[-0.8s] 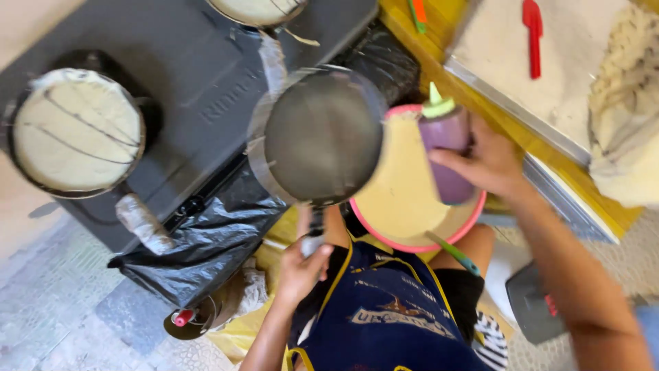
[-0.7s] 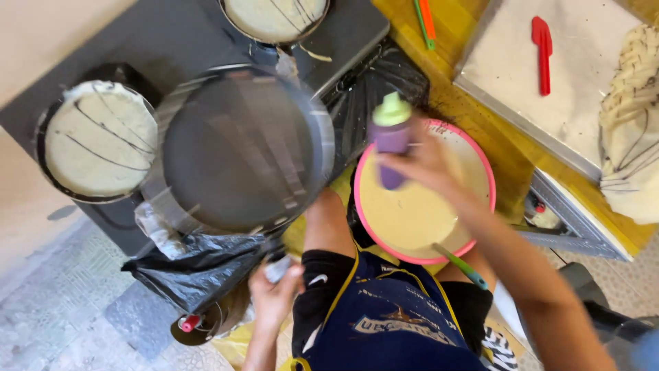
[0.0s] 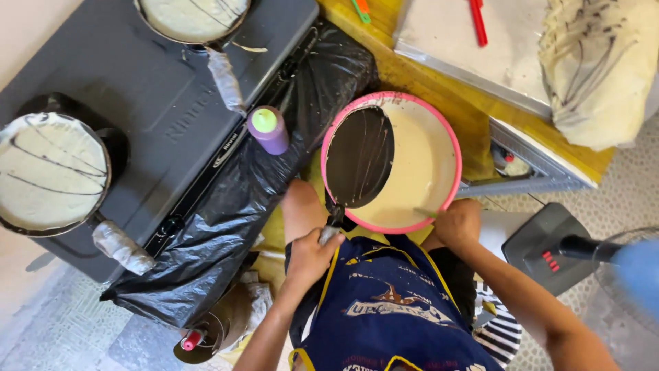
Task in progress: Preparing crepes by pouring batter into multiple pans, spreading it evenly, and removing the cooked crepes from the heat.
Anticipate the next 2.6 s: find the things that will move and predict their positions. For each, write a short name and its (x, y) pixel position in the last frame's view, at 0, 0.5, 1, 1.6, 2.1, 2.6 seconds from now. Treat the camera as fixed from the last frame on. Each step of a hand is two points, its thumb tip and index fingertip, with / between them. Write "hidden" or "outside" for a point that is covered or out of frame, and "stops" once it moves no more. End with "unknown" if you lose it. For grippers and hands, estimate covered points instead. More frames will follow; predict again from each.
small black crepe pan: (359, 157) (377, 155) (389, 145) (367, 127) (414, 157) (429, 159)
ladle with green handle: (424, 213) (485, 186) (463, 174) (464, 144) (479, 157) (515, 158)
left hand: (340, 234)/(326, 245) (341, 208)/(321, 209) (357, 191)/(351, 211) (360, 208)/(366, 221) (391, 192)/(383, 211) (388, 230)/(379, 235)
right hand: (441, 222)/(442, 226) (522, 206)/(513, 193) (492, 205)/(489, 183) (493, 186)/(490, 166) (493, 205)/(500, 180) (519, 209)/(531, 189)

